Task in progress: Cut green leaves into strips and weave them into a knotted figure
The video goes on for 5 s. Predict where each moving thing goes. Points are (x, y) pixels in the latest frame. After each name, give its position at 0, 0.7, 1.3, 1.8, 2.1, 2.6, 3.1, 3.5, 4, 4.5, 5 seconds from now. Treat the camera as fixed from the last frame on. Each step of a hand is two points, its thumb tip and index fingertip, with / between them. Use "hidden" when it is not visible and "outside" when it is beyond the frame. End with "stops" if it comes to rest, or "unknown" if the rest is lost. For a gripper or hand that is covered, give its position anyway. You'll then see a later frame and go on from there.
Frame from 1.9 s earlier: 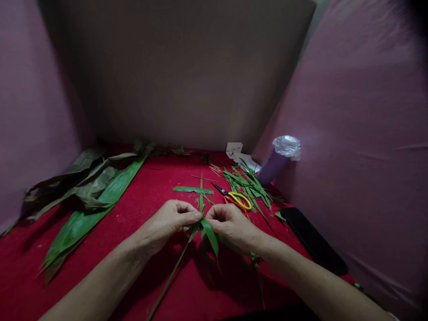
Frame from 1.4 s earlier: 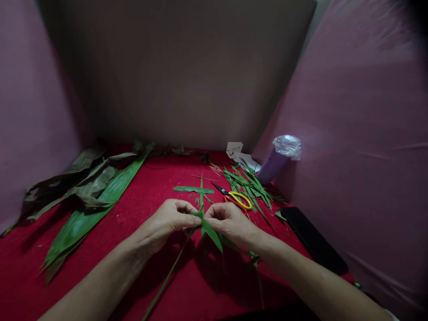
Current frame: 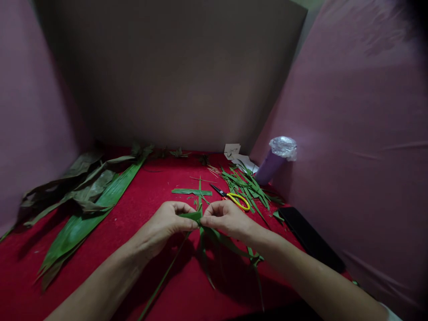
left hand: (198, 225)/(195, 219) (199, 227)/(197, 218) (200, 224)/(196, 219) (195, 222)/(196, 220) (199, 223)/(195, 217) (198, 220)/(193, 220) (197, 220)/(194, 218) (193, 215)/(190, 215) (194, 217)/(191, 217) (193, 216)/(191, 216) (196, 219)/(193, 217)
right hand: (203, 222)/(209, 225) (208, 227)/(210, 228) (206, 225)/(210, 226) (202, 223)/(210, 225) (205, 223)/(210, 226) (203, 213)/(207, 221) (202, 214)/(207, 223) (208, 234)/(211, 228) (207, 224)/(214, 223) (225, 239)/(231, 243) (204, 212)/(210, 208)

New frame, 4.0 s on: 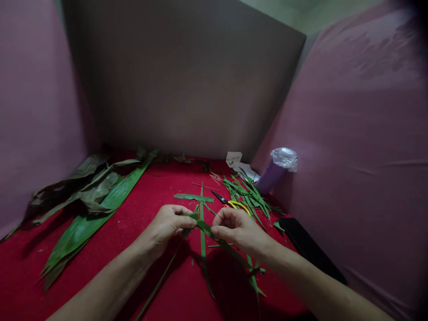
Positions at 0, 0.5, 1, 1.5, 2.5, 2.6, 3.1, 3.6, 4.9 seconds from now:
woven green leaf figure with long stem: (199, 223) (199, 222) (201, 218) (199, 213) (203, 224) (203, 223) (199, 215) (200, 217) (198, 210)
left hand: (197, 223)/(194, 222) (196, 221)/(194, 221) (199, 225)/(197, 222) (195, 214)/(192, 216) (201, 229)/(200, 228) (201, 229)/(201, 227) (195, 217)/(191, 213) (198, 220)/(193, 217) (197, 213)/(195, 211)
right hand: (210, 230)/(217, 229) (228, 246)/(234, 250) (208, 218)/(213, 214) (218, 212)/(217, 213) (209, 221)/(208, 222) (207, 220)/(210, 218) (221, 222)/(216, 207) (227, 214)/(226, 217) (203, 221)/(207, 213)

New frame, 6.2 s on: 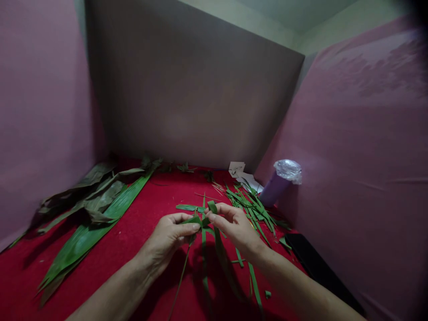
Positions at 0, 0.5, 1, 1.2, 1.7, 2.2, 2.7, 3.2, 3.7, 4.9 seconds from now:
woven green leaf figure with long stem: (201, 223) (199, 219) (194, 214) (195, 216) (199, 219) (204, 225) (207, 230) (208, 234) (204, 223) (205, 227)
left hand: (201, 226)/(199, 224) (199, 222)/(196, 218) (194, 217)/(190, 214) (195, 218)/(192, 216) (200, 222)/(196, 218) (206, 229)/(201, 227) (209, 238)/(205, 231) (209, 242)/(208, 231) (205, 231)/(204, 220) (205, 234)/(205, 225)
right hand: (208, 214)/(207, 221) (211, 212)/(213, 219) (219, 220)/(217, 216) (220, 225)/(212, 215) (216, 234)/(222, 231) (222, 240)/(225, 243) (228, 241)/(214, 242) (229, 239)/(215, 240) (221, 234)/(216, 216) (212, 222)/(207, 215)

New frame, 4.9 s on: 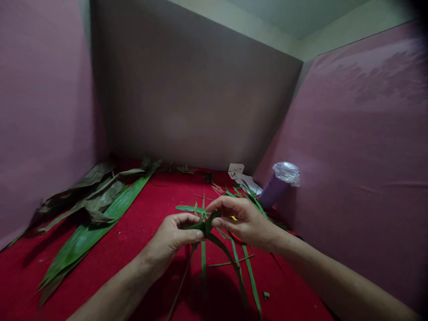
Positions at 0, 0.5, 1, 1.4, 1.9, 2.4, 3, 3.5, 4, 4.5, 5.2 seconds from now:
woven green leaf figure with long stem: (205, 227) (202, 222) (202, 221) (201, 220) (202, 221) (203, 221) (201, 218) (199, 218) (199, 217) (200, 218) (203, 224)
left hand: (205, 234)/(205, 225) (202, 228)/(203, 217) (202, 227)/(203, 218) (202, 225)/(203, 216) (203, 226)/(203, 218) (204, 228)/(203, 218) (199, 225)/(202, 215) (200, 225)/(200, 217) (200, 225)/(198, 217) (200, 227)/(198, 218) (206, 235)/(205, 226)
right hand: (212, 222)/(207, 215) (212, 226)/(207, 218) (210, 213)/(206, 216) (211, 209)/(210, 215) (211, 207)/(213, 207) (203, 219)/(211, 220) (204, 233)/(206, 224) (204, 213)/(209, 223) (203, 208)/(206, 216) (209, 208)/(205, 221) (214, 218)/(207, 234)

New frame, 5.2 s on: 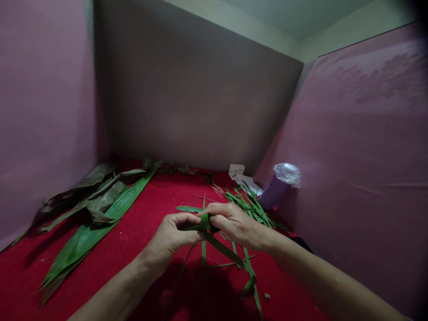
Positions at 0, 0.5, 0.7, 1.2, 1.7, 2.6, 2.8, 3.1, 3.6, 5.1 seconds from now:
left hand: (206, 235)/(206, 227) (204, 231)/(202, 214) (204, 231)/(200, 218) (202, 228)/(199, 214) (200, 224)/(197, 215) (201, 224)/(198, 212) (202, 224)/(199, 212) (201, 222)/(198, 213) (201, 224)/(199, 211) (205, 234)/(203, 226)
right hand: (215, 219)/(208, 234) (211, 221)/(208, 232) (213, 214)/(208, 221) (210, 212)/(209, 223) (211, 225)/(208, 226) (212, 225)/(215, 234) (214, 225)/(219, 233) (210, 224)/(209, 224) (208, 226)/(212, 231) (209, 234)/(215, 238)

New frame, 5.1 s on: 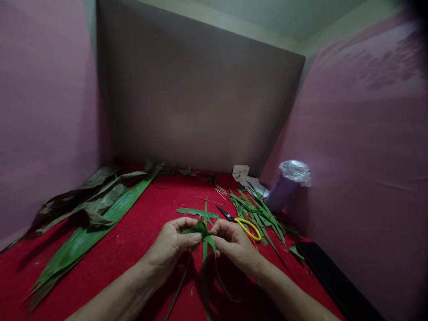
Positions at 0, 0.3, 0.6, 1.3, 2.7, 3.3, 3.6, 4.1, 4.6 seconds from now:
woven green leaf figure with long stem: (203, 232) (203, 232) (204, 233) (205, 233) (207, 237) (206, 234) (205, 234) (205, 237) (205, 240)
left hand: (203, 236)/(202, 227) (204, 235)/(199, 228) (206, 238)/(203, 228) (206, 240)/(204, 229) (208, 242)/(206, 230) (209, 239)/(206, 231) (208, 238)/(206, 231) (208, 229)/(205, 242) (209, 237)/(204, 238)
right hand: (208, 236)/(215, 241) (209, 237)/(212, 240) (208, 233)/(213, 238) (209, 236)/(216, 239) (214, 242)/(220, 242) (209, 234)/(216, 240) (209, 231)/(215, 240) (207, 237)/(216, 245) (208, 237)/(217, 244)

